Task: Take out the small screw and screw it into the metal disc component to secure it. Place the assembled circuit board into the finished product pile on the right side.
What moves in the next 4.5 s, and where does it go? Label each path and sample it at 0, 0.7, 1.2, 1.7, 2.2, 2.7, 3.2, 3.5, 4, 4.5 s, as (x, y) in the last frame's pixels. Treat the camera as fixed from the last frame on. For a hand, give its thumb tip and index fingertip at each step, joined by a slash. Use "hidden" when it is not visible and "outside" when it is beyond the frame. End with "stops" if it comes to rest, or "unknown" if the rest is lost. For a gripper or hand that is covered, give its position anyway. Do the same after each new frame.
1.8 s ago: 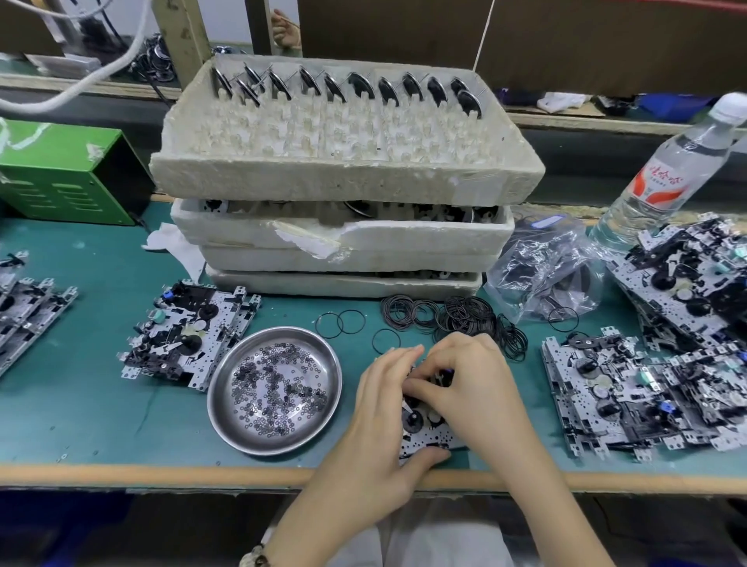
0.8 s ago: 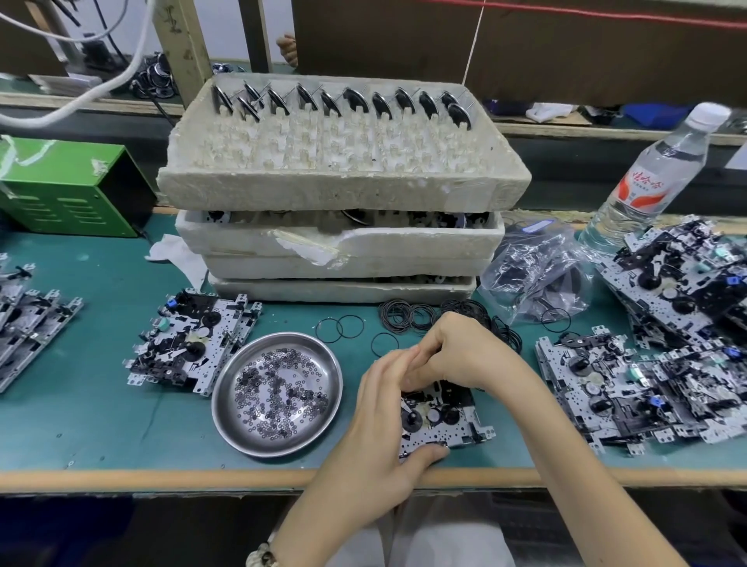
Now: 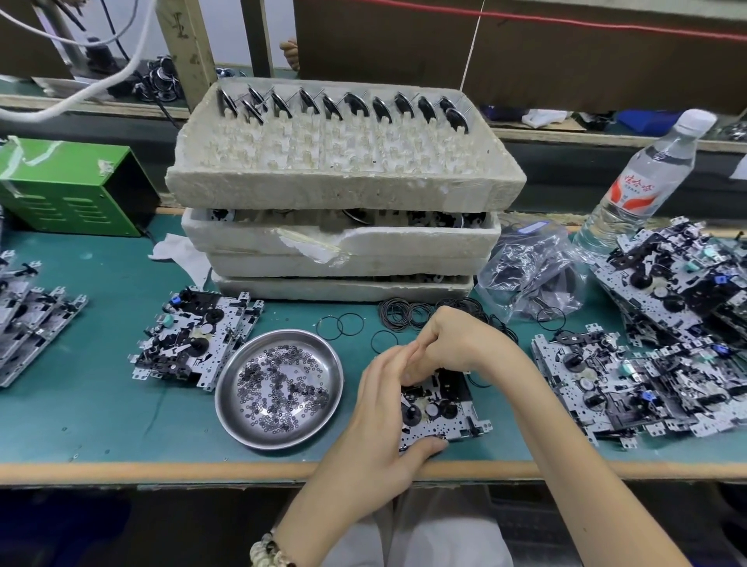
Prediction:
metal mechanism board with black gears: (438, 409) (410, 414) (417, 405) (431, 400) (431, 405) (567, 343) (619, 352) (628, 359) stops
metal mechanism board with black gears: (194, 334) (194, 334) (194, 334) (194, 334) (194, 334) (194, 334) (194, 334) (194, 334) (194, 334) (219, 323)
thin black rubber ring: (480, 378) (480, 378) (480, 378) (480, 378) (480, 378) (480, 378) (480, 378) (480, 378) (461, 370) (450, 397)
left hand: (447, 434)/(423, 340) (439, 430)/(418, 338) (439, 431)/(411, 340) (418, 434)/(419, 344) (404, 438)/(420, 347) (404, 442)/(421, 346) (405, 440)/(423, 350) (409, 437)/(423, 353) (291, 348)/(282, 315) (224, 306)/(198, 321)
right hand: (400, 382)/(401, 375) (409, 384)/(418, 382) (413, 374)/(418, 379) (416, 422)/(412, 354) (425, 449)/(398, 356) (533, 386)/(583, 309) (562, 369)/(655, 332) (513, 383)/(531, 344) (481, 383)/(473, 380) (468, 407)/(464, 410)

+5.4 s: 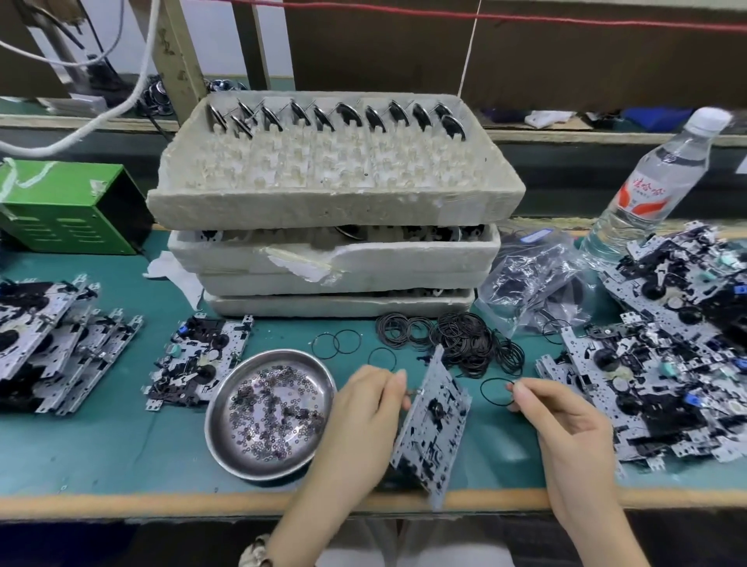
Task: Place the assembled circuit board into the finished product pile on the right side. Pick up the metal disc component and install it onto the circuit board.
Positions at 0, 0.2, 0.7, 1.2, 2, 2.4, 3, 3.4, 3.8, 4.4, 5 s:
metal mechanism board with black gears: (432, 424) (429, 419) (413, 433) (413, 433) (413, 433) (413, 433) (413, 433) (413, 433) (413, 433) (409, 425) (437, 442)
round metal flywheel disc: (375, 118) (375, 118) (375, 118) (375, 114) (406, 122) (406, 366) (408, 399) (424, 417) (435, 416) (432, 440) (456, 400)
thin black rubber ring: (498, 392) (475, 403) (469, 386) (476, 382) (474, 387) (486, 378) (421, 391) (447, 420) hidden hidden hidden
left hand: (402, 368)/(402, 411) (392, 366)/(392, 410) (415, 286)/(407, 303) (359, 95)/(350, 93) (393, 107)/(384, 131) (395, 358)/(392, 376) (388, 402)/(391, 404) (395, 406)/(401, 406) (398, 408)/(398, 418) (428, 419)/(407, 367) (452, 376)/(441, 374)
right hand: (516, 397)/(511, 383) (489, 407)/(484, 399) (478, 395)/(479, 386) (484, 395)/(491, 382) (484, 395)/(487, 384) (494, 391)/(491, 388) (439, 377)/(446, 391) (442, 403)/(458, 430) (438, 417)/(470, 414) (440, 459)/(479, 452) (455, 415)/(484, 432)

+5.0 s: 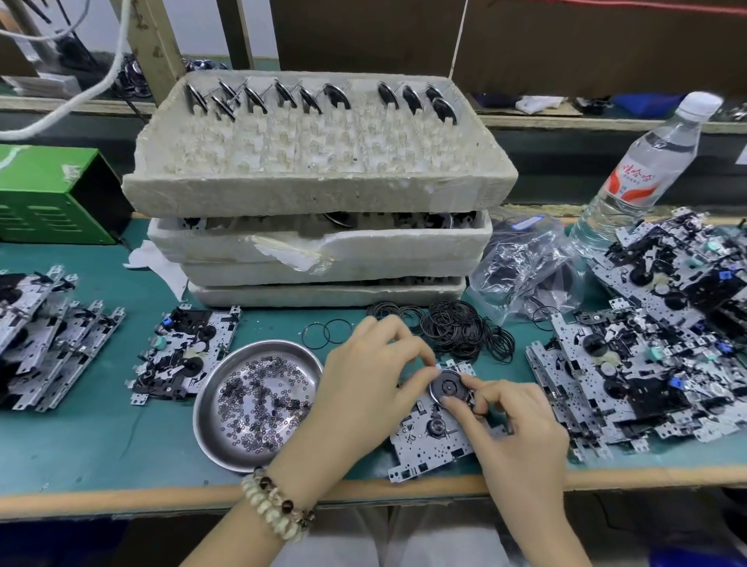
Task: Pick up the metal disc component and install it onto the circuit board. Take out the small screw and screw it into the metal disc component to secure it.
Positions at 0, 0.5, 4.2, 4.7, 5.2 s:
metal mechanism board with black gears: (430, 430) (424, 429) hidden (412, 414) (412, 415)
left hand: (444, 365)/(433, 363) (467, 381)/(460, 376) unknown
right hand: (447, 403)/(476, 419) (412, 448)/(424, 441) (339, 373)/(343, 377) (408, 389)/(412, 389) (403, 380)/(408, 381)

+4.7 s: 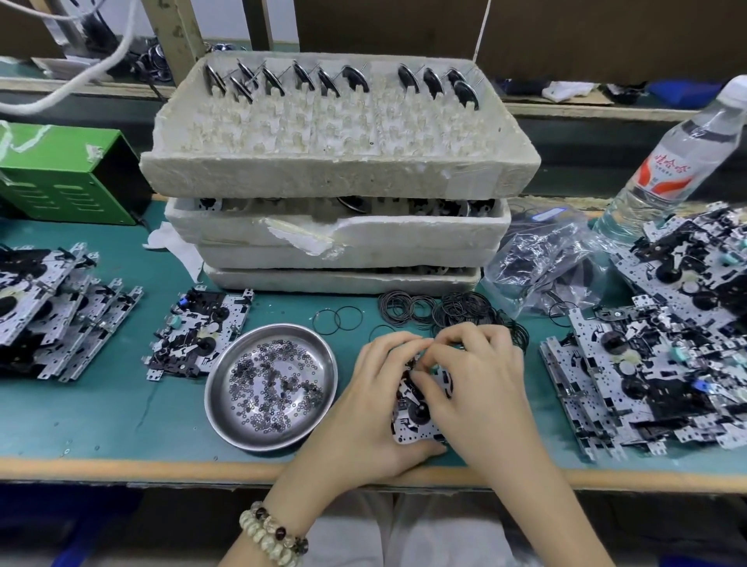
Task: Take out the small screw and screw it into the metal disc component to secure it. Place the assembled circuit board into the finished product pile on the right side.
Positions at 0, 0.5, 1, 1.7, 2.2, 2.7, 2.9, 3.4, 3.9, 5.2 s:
metal mechanism board with black gears: (419, 403) (419, 405) (442, 405) (408, 407) (416, 406) (428, 401) (426, 402) (567, 334) outside hidden
right hand: (416, 378)/(421, 378) (412, 369)/(416, 370) (408, 365)/(410, 360) (424, 392)/(427, 388) (421, 379)/(427, 383) (411, 450)/(415, 342) (420, 450)/(412, 339) (528, 373)/(585, 265) (715, 351)/outside (499, 342)/(504, 337)

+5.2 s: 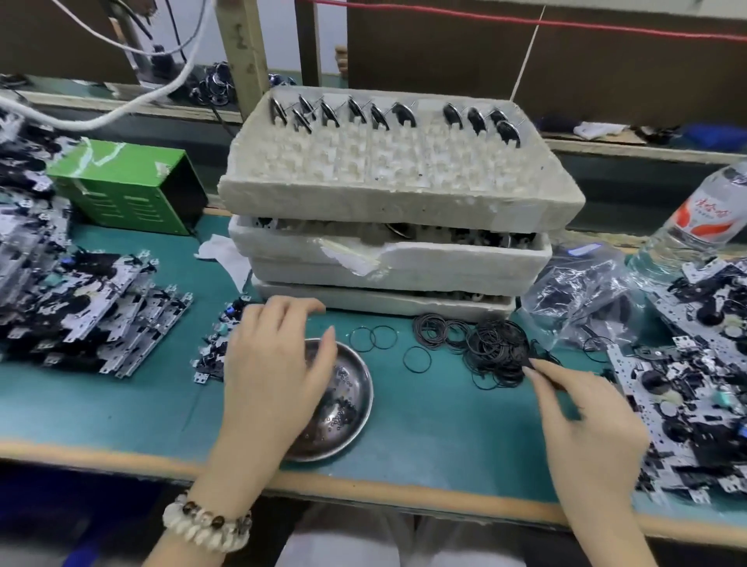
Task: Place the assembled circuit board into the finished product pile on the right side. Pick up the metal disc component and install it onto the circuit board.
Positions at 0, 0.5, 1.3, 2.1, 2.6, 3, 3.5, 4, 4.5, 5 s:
metal mechanism board with black gears: (219, 339) (243, 323) (452, 409) (412, 419) stops
round metal flywheel disc: (378, 116) (378, 116) (378, 116) (380, 118) (375, 116) (411, 220) (462, 353) (456, 355) (433, 395) (434, 402)
thin black rubber ring: hidden (528, 407) (525, 395) (487, 393) (494, 395) (510, 385) (488, 359) (490, 356) hidden hidden
left hand: (327, 329)/(314, 315) (222, 295)/(212, 322) (419, 366)/(416, 393) (367, 87)/(361, 106) (364, 90)/(358, 97) (416, 206)/(418, 220) (455, 356)/(449, 371) (444, 363)/(441, 368) (400, 375)/(414, 386) (403, 389)/(407, 395)
right hand: (535, 372)/(540, 367) (534, 403)/(531, 397) (539, 406)/(540, 400) (489, 406)/(493, 400) (497, 404)/(504, 398) (520, 391)/(529, 388) (507, 351)/(500, 363) (522, 362)/(482, 354) (443, 417)/(480, 405) (438, 422)/(477, 411)

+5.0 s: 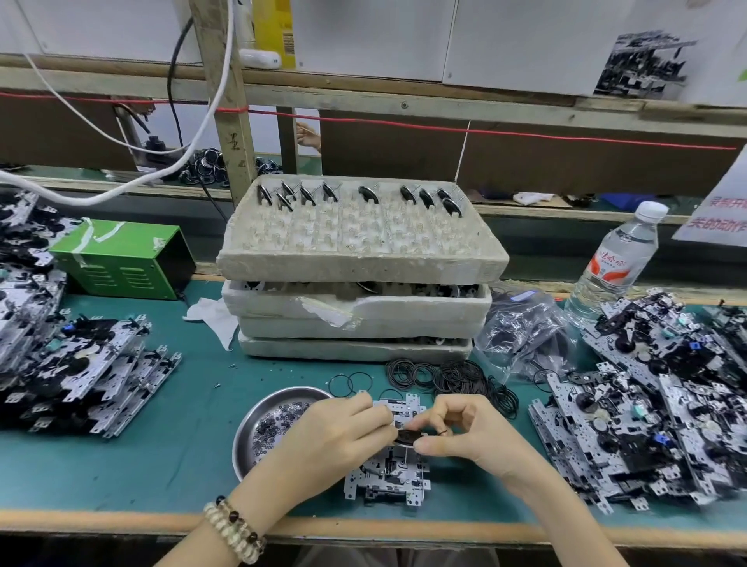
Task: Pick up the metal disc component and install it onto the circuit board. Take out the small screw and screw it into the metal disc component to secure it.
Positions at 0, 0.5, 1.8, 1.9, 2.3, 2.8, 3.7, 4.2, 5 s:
metal mechanism board with black gears: (390, 461) (390, 461) (409, 436) (423, 430) (425, 444) (421, 450) (441, 450) (429, 447) (442, 462)
round metal flywheel disc: (409, 438) (406, 436) (431, 421) (450, 410) (450, 425) (447, 425) (450, 427) (450, 426) hidden
left hand: (379, 427)/(382, 431) (377, 415)/(383, 424) (403, 381)/(384, 396) (407, 390)/(388, 414) (435, 395)/(428, 391) (459, 403)/(454, 401) (432, 424)/(425, 425) (388, 400)/(398, 386) (280, 406)/(272, 380)
right hand: (410, 451)/(443, 438) (410, 453)/(441, 441) (426, 445)/(461, 449) (441, 433)/(477, 441) (440, 445)/(472, 451) (413, 471)/(431, 467) (488, 460)/(495, 482) (472, 464)/(489, 498) (412, 514)/(411, 545)

